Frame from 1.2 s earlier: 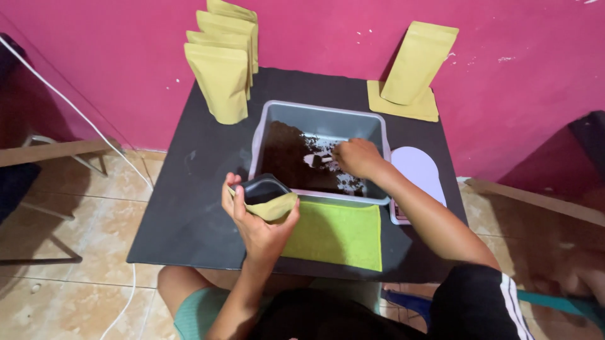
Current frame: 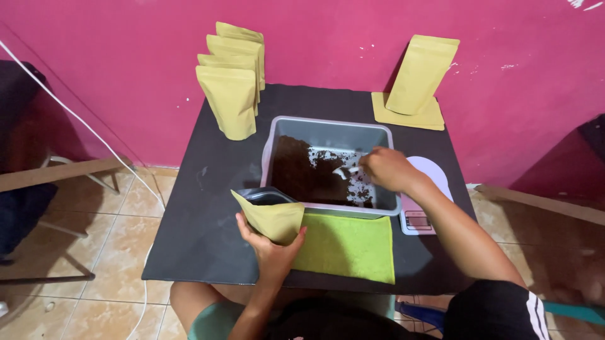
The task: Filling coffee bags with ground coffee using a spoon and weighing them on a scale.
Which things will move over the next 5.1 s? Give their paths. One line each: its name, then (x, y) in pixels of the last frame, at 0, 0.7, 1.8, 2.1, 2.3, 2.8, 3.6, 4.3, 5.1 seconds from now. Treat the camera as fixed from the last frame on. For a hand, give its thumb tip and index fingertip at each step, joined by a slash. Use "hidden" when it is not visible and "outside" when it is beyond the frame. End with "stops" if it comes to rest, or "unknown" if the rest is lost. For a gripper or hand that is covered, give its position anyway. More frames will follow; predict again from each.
small white plastic spoon: (350, 171) (367, 175) (342, 163) (352, 165) (348, 160) (348, 155) (360, 169) hidden hidden
right hand: (372, 169)/(371, 168) (378, 171)/(386, 169) (355, 161)/(354, 161) (364, 167)/(363, 167) (359, 162)/(360, 165) (356, 155)/(357, 156) (379, 161)/(375, 162) (363, 160)/(367, 157) (366, 173)/(366, 168)

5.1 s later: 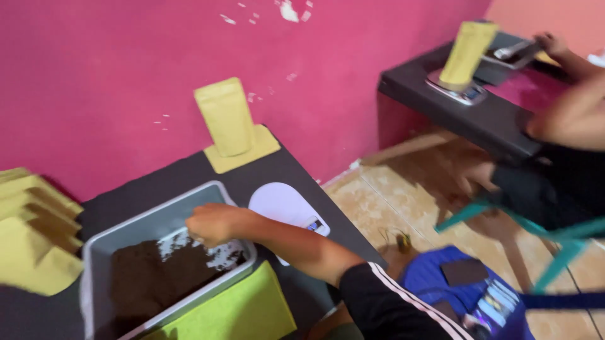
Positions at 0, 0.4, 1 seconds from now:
right hand: (210, 245)/(207, 240) (188, 226)/(187, 228) (175, 240)/(166, 223)

